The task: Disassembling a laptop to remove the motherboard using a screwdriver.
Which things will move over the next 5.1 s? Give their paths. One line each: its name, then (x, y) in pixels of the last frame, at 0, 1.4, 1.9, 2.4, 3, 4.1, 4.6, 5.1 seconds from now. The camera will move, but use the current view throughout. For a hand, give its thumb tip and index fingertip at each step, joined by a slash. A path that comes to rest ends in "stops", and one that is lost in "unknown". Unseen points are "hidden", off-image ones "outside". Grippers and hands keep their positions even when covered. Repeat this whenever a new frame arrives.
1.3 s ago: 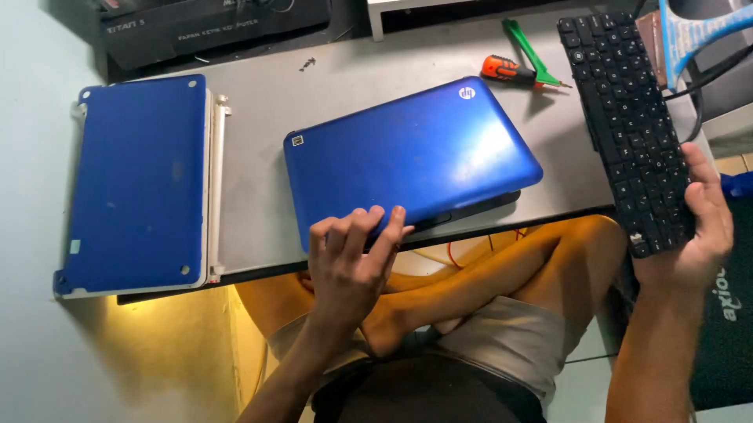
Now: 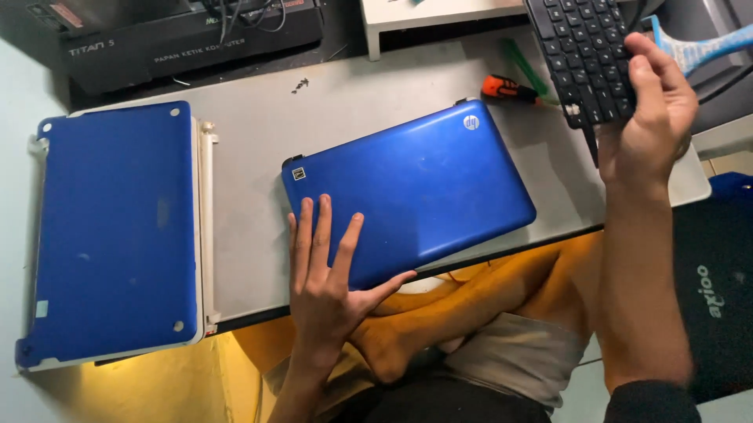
black laptop keyboard: (582, 47) (558, 48) stops
blue HP netbook with black interior: (408, 197) (397, 177) (390, 172) (382, 179) (375, 178) (358, 177) (369, 178) (369, 173)
orange and black screwdriver: (513, 90) (513, 90) (513, 90) (513, 90) (513, 90) (485, 84) (436, 67) (423, 73)
left hand: (409, 272)/(359, 216) (366, 228)/(280, 177) (366, 226)/(301, 182) (387, 262)/(360, 208) (376, 253)/(342, 205) (338, 223)/(286, 189) (338, 222)/(279, 185) (397, 141)/(398, 125)
right hand: (640, 65)/(633, 40) (487, 121)/(476, 94) unknown

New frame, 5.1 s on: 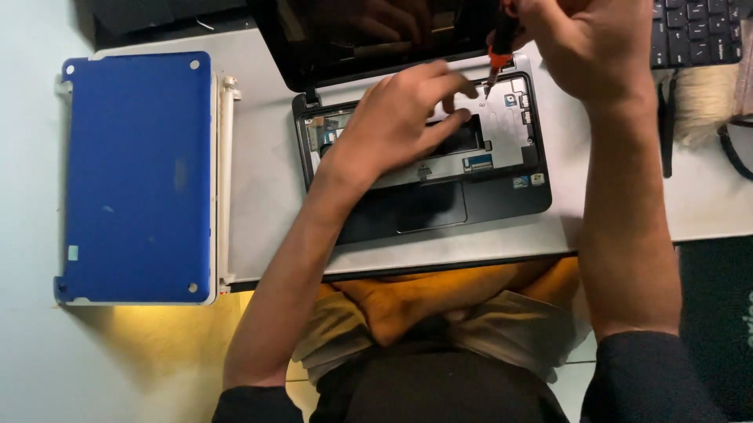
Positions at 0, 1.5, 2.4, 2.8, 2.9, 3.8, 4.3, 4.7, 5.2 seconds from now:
orange and black screwdriver: (504, 35) (508, 63) (512, 54) (508, 44) (507, 51) (513, 44) (516, 43) (521, 48) (554, 31)
left hand: (458, 116)/(463, 97) (457, 88)/(479, 80) (444, 89)/(480, 82) (441, 89)/(477, 79) (445, 89)/(477, 77) (449, 92)/(475, 84) (455, 91)/(475, 84) (453, 92)/(477, 85) (466, 99)/(477, 88)
right hand: outside/(524, 25) (494, 65)/(522, 44) (492, 66)/(508, 2) (474, 34)/(511, 17) (480, 41)/(499, 23) (488, 37)/(501, 0) (486, 58)/outside (488, 54)/(508, 10) (528, 24)/(561, 9)

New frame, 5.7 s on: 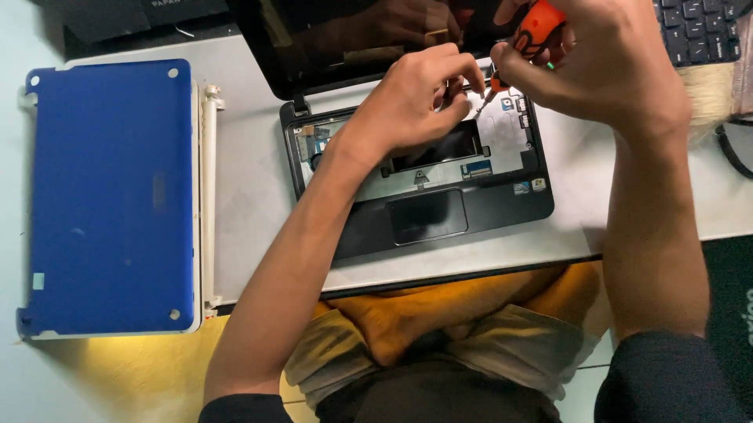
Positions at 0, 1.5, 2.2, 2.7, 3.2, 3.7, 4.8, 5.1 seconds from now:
orange and black screwdriver: (527, 42) (520, 52) (525, 49) (527, 45) (521, 60) (511, 53) (553, 37) (520, 62)
left hand: (462, 104)/(476, 89) (466, 105)/(474, 91) (461, 105)/(471, 92) (459, 104)/(472, 91) (460, 104)/(472, 93) (461, 104)/(476, 94) (477, 104)/(477, 101) (433, 63)/(433, 66)
right hand: (506, 46)/(514, 12) (488, 47)/(508, 26) (492, 38)/(517, 24) (490, 42)/(514, 26) (496, 54)/(507, 35) (479, 60)/(501, 11) outside/(579, 26) unknown

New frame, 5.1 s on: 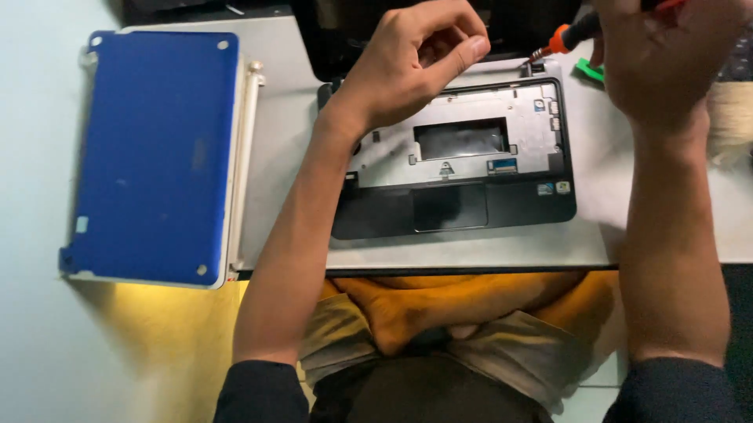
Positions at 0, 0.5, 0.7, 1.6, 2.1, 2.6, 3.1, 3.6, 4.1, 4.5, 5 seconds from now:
orange and black screwdriver: (559, 62) (500, 96) (462, 94) (396, 95) (404, 90) (408, 98) (393, 120) (386, 118) (379, 101) (379, 93) (389, 93)
left hand: (481, 49)/(480, 53) (329, 146)/(331, 143) (326, 148)/(328, 145) (342, 162)/(343, 142) (352, 158)/(359, 124) (352, 159)/(360, 128) (342, 157)/(345, 156) (336, 159)/(338, 140) (357, 167)/(349, 152) (356, 165)/(350, 158) (354, 161)/(349, 132)

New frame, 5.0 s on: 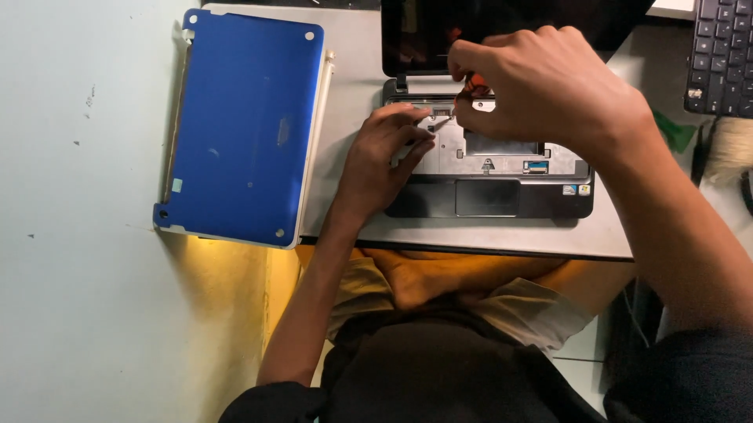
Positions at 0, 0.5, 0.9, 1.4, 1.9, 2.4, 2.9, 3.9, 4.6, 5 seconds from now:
orange and black screwdriver: (474, 88) (471, 88) (476, 93) (466, 88) (468, 92) (471, 93) (474, 92) (542, 70) (542, 94) (542, 96)
left hand: (429, 145)/(430, 118) (427, 145)/(427, 132) (423, 144)/(427, 131) (424, 145)/(426, 125) (421, 147)/(426, 126) (424, 149)/(429, 125) (432, 136)/(433, 126) (424, 105)/(429, 105) (381, 76)/(381, 75) (385, 63)/(384, 60)
right hand: (463, 105)/(472, 63) (465, 111)/(469, 67) (457, 99)/(476, 70) (451, 96)/(472, 65) (454, 104)/(474, 71) (461, 109)/(470, 74) (469, 107)/(481, 76) (529, 74)/(542, 59) (528, 92)/(541, 80) (529, 96)/(545, 76)

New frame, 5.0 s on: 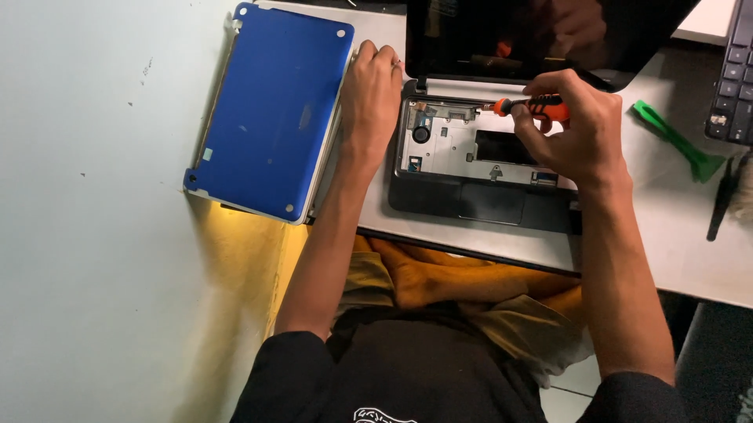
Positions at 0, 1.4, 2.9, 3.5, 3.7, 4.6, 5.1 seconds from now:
orange and black screwdriver: (533, 108) (633, 164) (441, 177) (434, 180) (432, 177) (426, 176) (523, 159)
left hand: (394, 67)/(393, 64) (389, 135)/(385, 109) (424, 198)/(409, 148) (424, 195)/(408, 149) (426, 194)/(407, 150) (421, 191)/(404, 154) (423, 188)/(406, 141)
right hand: (522, 107)/(535, 89) (623, 149)/(643, 146) (424, 174)/(418, 150) (420, 178)/(414, 152) (415, 178)/(414, 148) (410, 176)/(416, 158) (495, 153)/(500, 144)

